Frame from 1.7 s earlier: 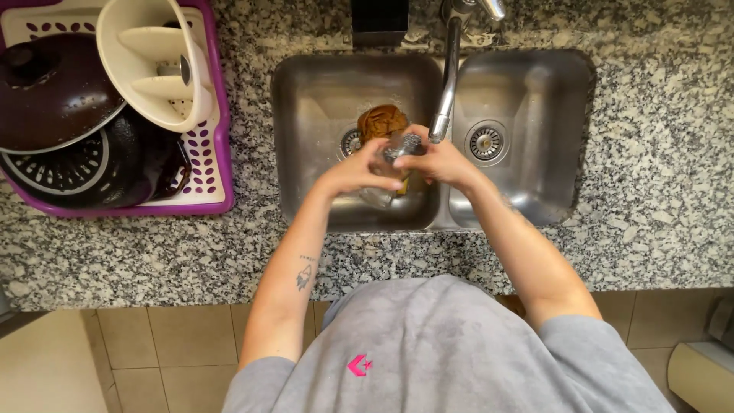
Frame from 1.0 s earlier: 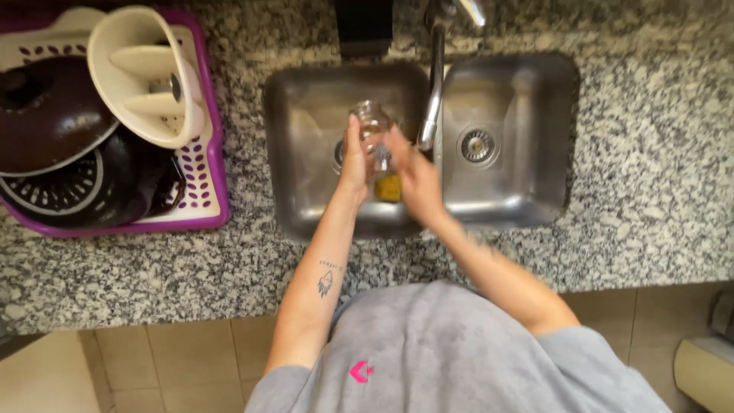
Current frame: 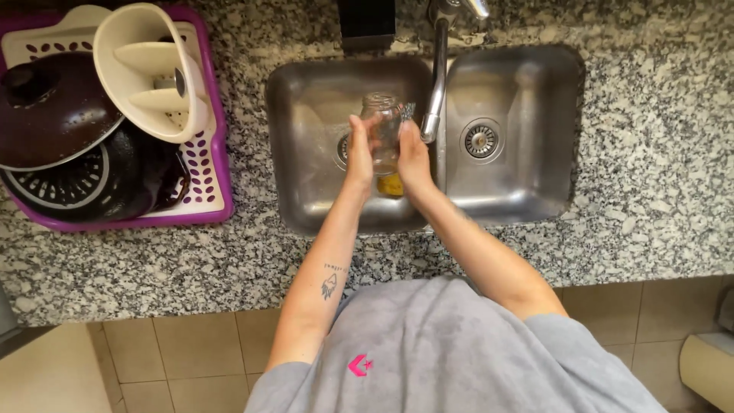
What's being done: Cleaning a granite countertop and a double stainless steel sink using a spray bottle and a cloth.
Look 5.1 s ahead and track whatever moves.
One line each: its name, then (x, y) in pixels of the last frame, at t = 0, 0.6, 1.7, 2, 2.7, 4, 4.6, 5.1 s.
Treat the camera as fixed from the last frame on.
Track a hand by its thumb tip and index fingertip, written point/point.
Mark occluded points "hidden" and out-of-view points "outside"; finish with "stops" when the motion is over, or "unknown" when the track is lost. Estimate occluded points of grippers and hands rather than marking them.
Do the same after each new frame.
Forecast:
clear glass jar: (381, 132) (377, 141) (369, 144) (387, 147) (381, 151) (404, 159) (388, 152) (437, 152)
steel wool scourer: (405, 112) (381, 151) (409, 153) (401, 149) (381, 158) hidden (374, 180) (374, 180)
left hand: (356, 118)/(363, 116) (359, 119)/(371, 121) (341, 115)/(372, 122) (369, 119)/(383, 130) (366, 121)/(376, 128) (403, 93)/(411, 124) (383, 146)/(375, 137) (424, 125)/(422, 124)
right hand: (406, 134)/(405, 122) (382, 165)/(379, 131) (401, 156)/(414, 141) (392, 159)/(397, 152) (388, 164)/(392, 162) (392, 152)/(414, 130) (401, 119)/(398, 128) (438, 148)/(443, 130)

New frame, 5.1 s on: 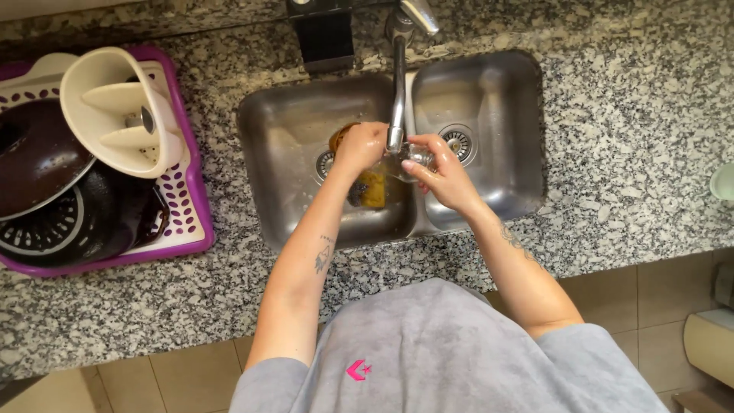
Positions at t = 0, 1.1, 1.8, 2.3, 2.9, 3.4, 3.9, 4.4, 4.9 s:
clear glass jar: (408, 162) (354, 156) (350, 154) (359, 151) (376, 158) (390, 156) (379, 155) (357, 157) (345, 158)
left hand: (395, 137)/(394, 136) (327, 143)/(338, 152) (336, 143)/(327, 132) (356, 131)/(363, 135) (383, 138)/(380, 141) (413, 140)/(401, 141) (378, 123)/(377, 143) (351, 133)/(357, 142) (339, 160)/(327, 142)
right hand: (408, 159)/(412, 141) (369, 163)/(380, 148) (351, 165)/(345, 154) (363, 161)/(359, 147) (379, 177)/(377, 166) (381, 168)/(378, 157) (378, 174)/(371, 154) (381, 181)/(367, 165) (353, 155)/(348, 153)

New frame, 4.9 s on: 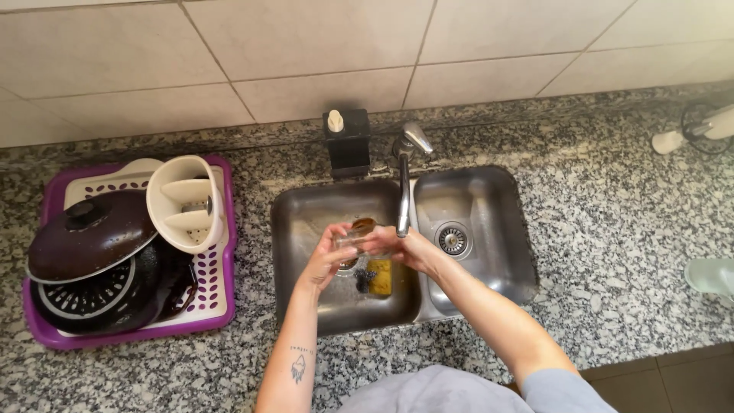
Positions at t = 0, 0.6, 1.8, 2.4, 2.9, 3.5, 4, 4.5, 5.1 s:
clear glass jar: (360, 241) (408, 242) (394, 233) (362, 237) (362, 226) (391, 237) (393, 239) (375, 239) (346, 255)
left hand: (354, 242)/(344, 228) (393, 225)/(395, 227) (337, 242)/(357, 246) (365, 234)/(348, 216) (379, 243)/(358, 198) (351, 253)/(364, 254) (342, 255)/(359, 257) (350, 244)/(354, 247) (369, 274)/(314, 228)
right hand: (368, 237)/(363, 236) (411, 261)/(409, 250) (378, 254)/(390, 223) (388, 228)/(380, 229) (386, 214)/(357, 233) (373, 260)/(389, 223) (378, 261)/(388, 226) (379, 247)/(388, 219) (353, 286)/(353, 235)

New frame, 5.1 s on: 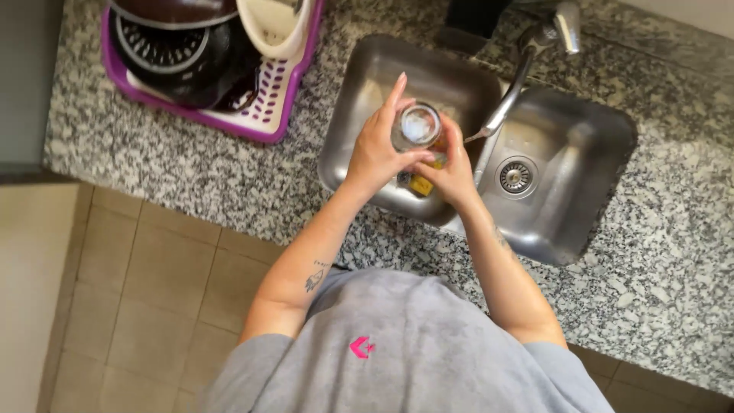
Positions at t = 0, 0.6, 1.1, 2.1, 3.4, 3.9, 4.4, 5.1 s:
clear glass jar: (419, 130) (382, 117) outside outside hidden hidden outside outside
steel wool scourer: (405, 179) (405, 179) (405, 179) (405, 179) hidden hidden hidden (403, 118)
yellow sponge: (422, 182) (422, 182) (422, 182) hidden hidden hidden hidden (407, 96)
white cutlery holder: (275, 14) (275, 14) (275, 14) (271, 31) (260, 29) stops
left hand: (432, 159)/(403, 79) (220, 29)/outside (221, 28)/outside (257, 92)/(259, 80) (471, 110)/(477, 125) (453, 96)/(458, 102) (421, 125)/(423, 127) (406, 102)/(399, 76)
right hand: (407, 167)/(434, 113) (373, 95)/(398, 74) outside outside (446, 142)/(473, 125) (471, 121)/(476, 116) (417, 129)/(406, 149) (413, 101)/(425, 71)

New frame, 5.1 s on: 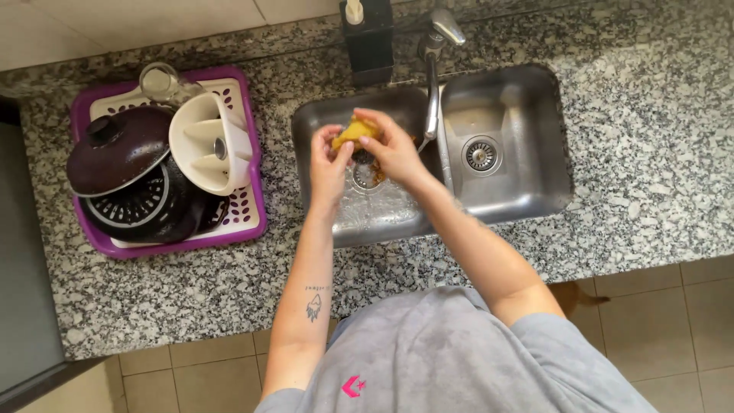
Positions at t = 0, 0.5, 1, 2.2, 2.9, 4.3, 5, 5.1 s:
yellow sponge: (354, 135) (387, 37) (383, 45) (370, 60) stops
orange cloth: (377, 170) (377, 170) (377, 170) (345, 207) hidden (404, 158) (428, 150) (426, 144)
left hand: (356, 141)/(339, 124) (368, 54)/(379, 48) (378, 76)/(380, 64) (336, 170)/(337, 170) (419, 152)/(421, 152) (420, 161)/(410, 136) (413, 152)/(417, 140) (398, 155)/(406, 143)
right hand: (361, 137)/(357, 110) (428, 36)/outside (433, 137)/(440, 138) (334, 173)/(330, 184) (398, 130)/(415, 147) (427, 135)/(431, 132) (442, 136)/(447, 135) (457, 124)/(458, 125)

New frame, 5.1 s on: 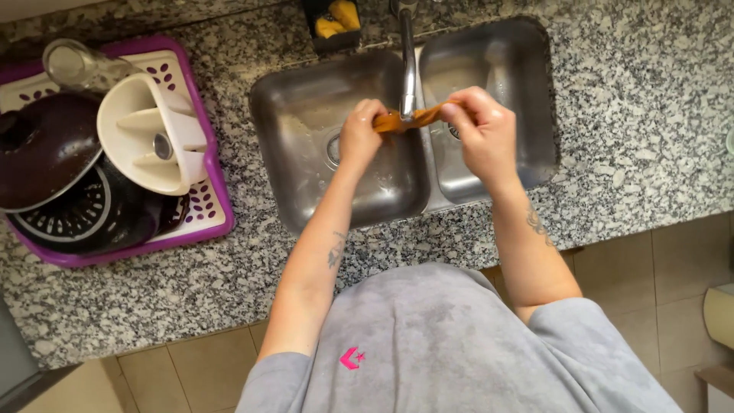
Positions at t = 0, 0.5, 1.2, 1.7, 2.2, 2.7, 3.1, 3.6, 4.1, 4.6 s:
orange cloth: (408, 118) (377, 148) (361, 197) (357, 165) (370, 196) (390, 189) (361, 167) (354, 191) (365, 154) (367, 151)
left hand: (377, 133)/(386, 120) (309, 144)/(324, 139) (350, 185)/(355, 161) (353, 170)/(346, 149) (377, 233)/(347, 174) (389, 194)/(394, 171) (341, 173)/(328, 155) (346, 163)/(366, 161) (370, 175)/(357, 172) (355, 204)/(342, 176)
right hand: (444, 106)/(445, 106) (465, 127)/(456, 124) (361, 173)/(360, 164) (441, 50)/(428, 13) (389, 193)/(364, 173) (389, 216)/(391, 160) (362, 170)/(364, 151) (350, 213)/(345, 195) (364, 128)/(367, 135) (374, 169)/(372, 160)

